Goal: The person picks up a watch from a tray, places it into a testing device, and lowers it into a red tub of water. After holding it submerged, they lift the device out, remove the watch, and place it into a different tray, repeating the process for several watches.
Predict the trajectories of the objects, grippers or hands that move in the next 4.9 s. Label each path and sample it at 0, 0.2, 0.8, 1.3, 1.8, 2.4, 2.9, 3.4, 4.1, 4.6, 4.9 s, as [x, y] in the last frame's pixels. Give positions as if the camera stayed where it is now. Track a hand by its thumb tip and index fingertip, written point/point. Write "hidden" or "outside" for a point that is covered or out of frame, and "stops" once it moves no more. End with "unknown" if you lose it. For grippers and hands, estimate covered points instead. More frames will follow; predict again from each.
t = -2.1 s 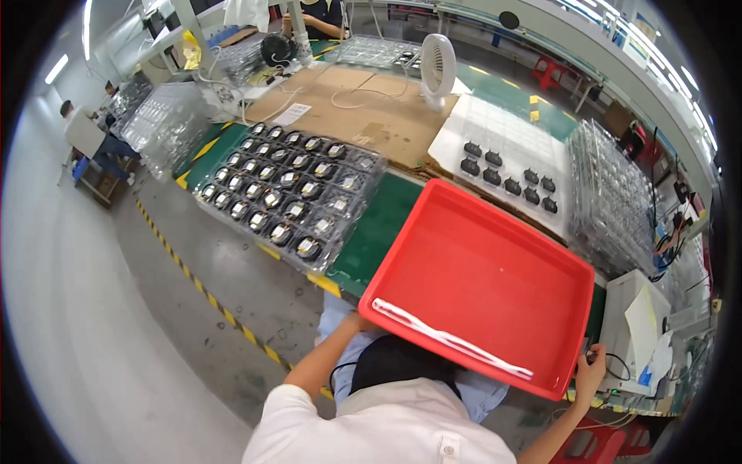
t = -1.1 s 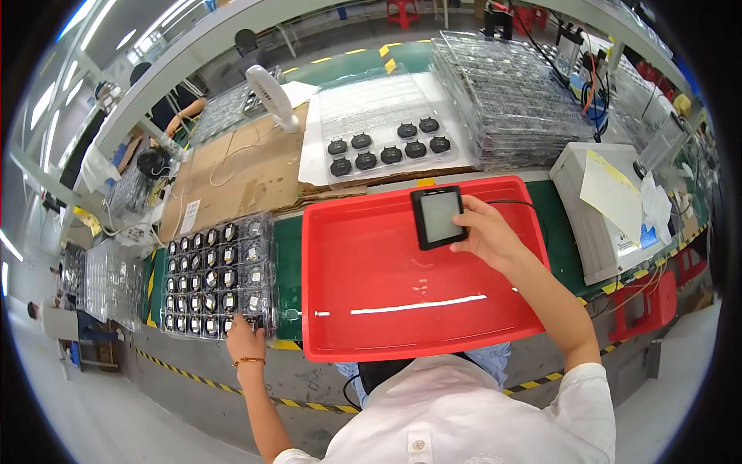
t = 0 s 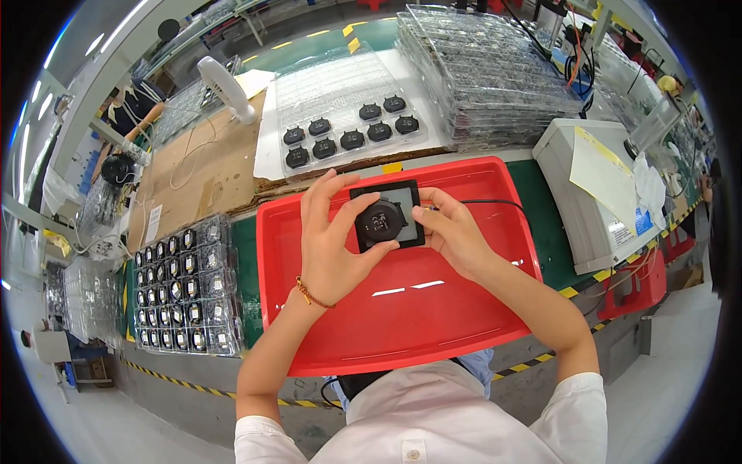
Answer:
black square testing device with cable: [388, 216] [388, 221] [387, 232] [393, 250] [399, 266] [400, 268] [400, 269] [401, 266] [362, 229] [374, 225] [372, 226]
round black watch: [380, 222] [387, 226] [390, 237] [395, 256] [399, 272] [399, 273] [398, 273] [400, 270] [358, 236] stops
left hand: [385, 244]/[377, 199] [391, 251]/[385, 202] [384, 239]/[370, 196] [384, 257]/[375, 233] [384, 273]/[377, 252] [385, 275]/[376, 257] [385, 275]/[376, 255] [388, 272]/[379, 253] [360, 242]/[340, 199] [369, 243]/[332, 190] [380, 258]/[364, 210]
right hand: [417, 207]/[408, 197] [408, 218]/[405, 204] [403, 236]/[401, 212] [409, 255]/[410, 237] [412, 269]/[418, 256] [414, 271]/[423, 261] [413, 272]/[419, 259] [416, 270]/[421, 257] [384, 245]/[385, 212] [387, 244]/[391, 211] [390, 231]/[389, 211]

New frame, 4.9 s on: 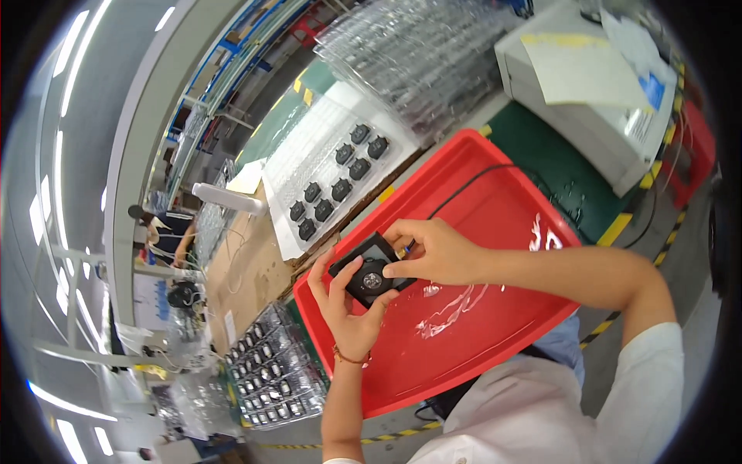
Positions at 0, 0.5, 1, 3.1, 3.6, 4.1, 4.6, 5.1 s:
black square testing device with cable: [373, 270] [391, 271] [400, 268] [397, 259] [399, 253] [390, 265] [392, 267] [391, 272]
round black watch: [371, 278] [384, 277] [394, 276] [386, 83] stops
round black watch: [265, 351] [265, 351] [265, 351] [271, 348] [264, 347] [353, 294] [383, 280] [378, 282]
left hand: [397, 292]/[357, 262] [402, 296]/[371, 261] [409, 294]/[384, 261] [273, 347]/[265, 344] [261, 342]/[249, 335] [385, 301]/[364, 262] [414, 291]/[380, 261] [400, 287]/[366, 256]
right hand: [389, 268]/[384, 248] [401, 234]/[403, 252] [412, 231]/[409, 243] [410, 222]/[408, 233] [413, 222]/[410, 229] [406, 246]/[400, 244] [404, 255]/[402, 245] [406, 260]/[401, 244]

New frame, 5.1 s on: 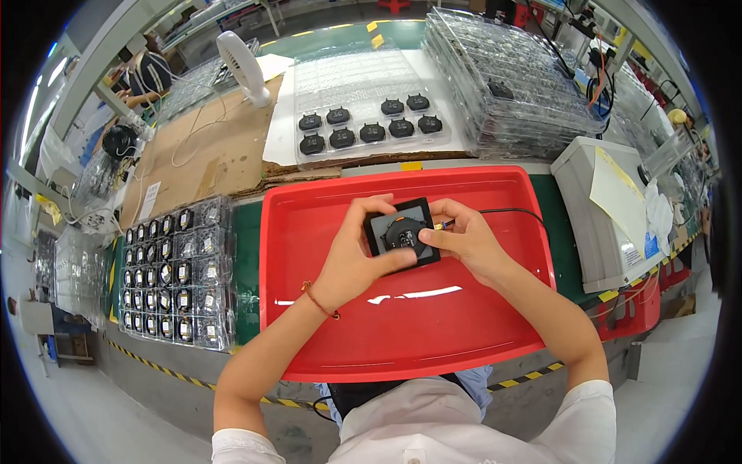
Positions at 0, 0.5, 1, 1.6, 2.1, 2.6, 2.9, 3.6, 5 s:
black square testing device with cable: [401, 234] [400, 253] [403, 271] [403, 274] [403, 268] [402, 241] [404, 235] [405, 241] [399, 220]
round black watch: [405, 237] [403, 258] [404, 273] [404, 277] [403, 272] [401, 252] [404, 247] [386, 232] [525, 94]
left hand: [409, 254]/[389, 205] [396, 257]/[383, 232] [395, 276]/[384, 252] [398, 277]/[383, 257] [394, 273]/[384, 249] [392, 258]/[384, 230] [397, 258]/[386, 227] [397, 251]/[383, 210] [456, 104]/[478, 77]
right hand: [423, 232]/[419, 215] [418, 256]/[414, 239] [417, 272]/[412, 267] [416, 275]/[411, 267] [416, 271]/[410, 261] [419, 262]/[429, 242] [421, 256]/[431, 235] [426, 226]/[426, 229] [434, 207]/[427, 214]

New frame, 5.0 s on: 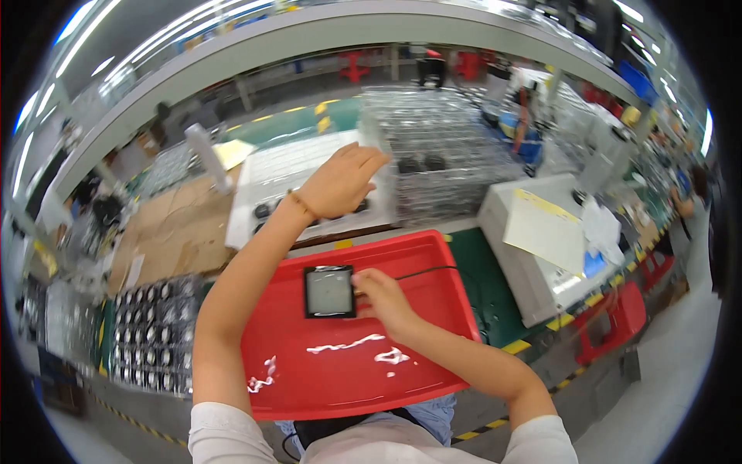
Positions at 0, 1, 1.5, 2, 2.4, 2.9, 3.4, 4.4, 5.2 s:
black square testing device with cable: [329, 291] [344, 285] [338, 290] [331, 314] [335, 301] [332, 301] [328, 307] [345, 329] [349, 336]
round black watch: [167, 333] [167, 333] [163, 325] [226, 319] [326, 304] [327, 304] [325, 310] [341, 331] [346, 338]
left hand: [369, 187]/[385, 160] [179, 330]/[158, 316] [173, 331]/[159, 318] [309, 312]/[319, 284] [338, 326]/[328, 278] [341, 325]/[322, 278] [333, 310]/[310, 260] [338, 332]/[328, 314] [339, 340]/[329, 324]
right hand: [357, 278]/[353, 284] [371, 282]/[366, 275] [366, 292]/[358, 279] [351, 303]/[346, 294] [356, 291]/[349, 285] [350, 296]/[348, 284] [349, 303]/[349, 285] [358, 328]/[355, 317] [361, 337]/[360, 327]

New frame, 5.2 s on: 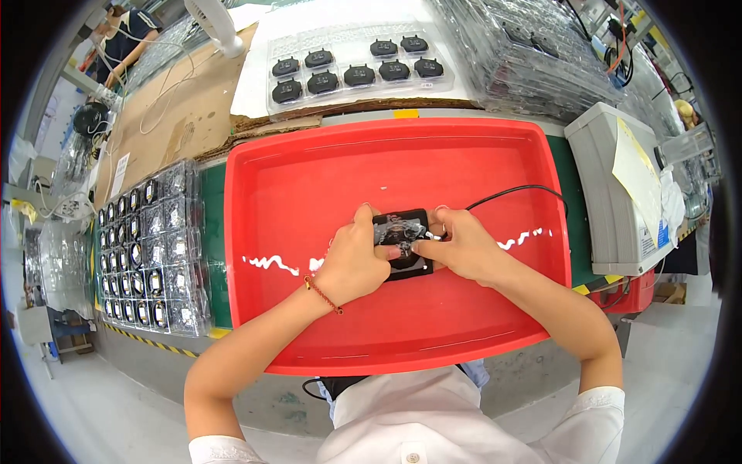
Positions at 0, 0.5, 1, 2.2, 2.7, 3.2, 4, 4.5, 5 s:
black square testing device with cable: [402, 244] [403, 243] [401, 241] [398, 201] [383, 201] [382, 215] [361, 213] [393, 190] [406, 194]
round black watch: [403, 249] [403, 249] [400, 246] [393, 207] [466, 133] [566, 50] [550, 47] stops
left hand: [389, 249]/[376, 225] [387, 249]/[376, 223] [386, 246]/[375, 220] [399, 228]/[394, 174] [453, 171]/[455, 105] [546, 52]/[564, 36] [508, 32]/[535, 23] [166, 254]/[155, 230] [171, 275]/[152, 268]
right hand: [419, 248]/[416, 231] [420, 248]/[417, 230] [416, 246]/[412, 229] [442, 179]/[432, 185] [422, 180]/[408, 186] [391, 183]/[383, 186] [387, 193]/[381, 197] [450, 173]/[431, 170] [462, 172]/[439, 173]

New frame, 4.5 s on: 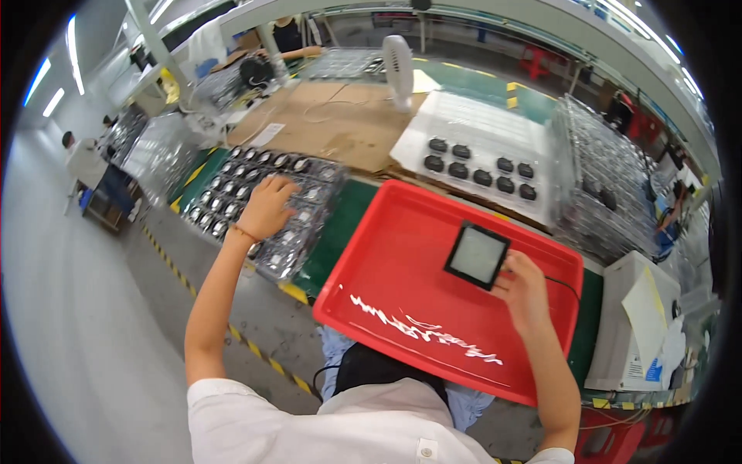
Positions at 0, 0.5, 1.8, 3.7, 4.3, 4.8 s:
black square testing device with cable: [477, 255] [482, 262] [473, 264] [477, 261] [473, 267] [465, 284]
round black watch: hidden [267, 222] [480, 262] [481, 263] [476, 268] [467, 285]
left hand: [295, 212]/[300, 192] [272, 230]/[260, 215] [467, 277]/[494, 247] [474, 256]/[480, 234] [476, 266]/[478, 240] [458, 284]/[463, 259]
right hand: [512, 259]/[502, 254] [520, 261]/[506, 258] [494, 264]/[493, 260] [492, 264]/[497, 260] [488, 273]/[493, 260] [476, 292]/[476, 277]

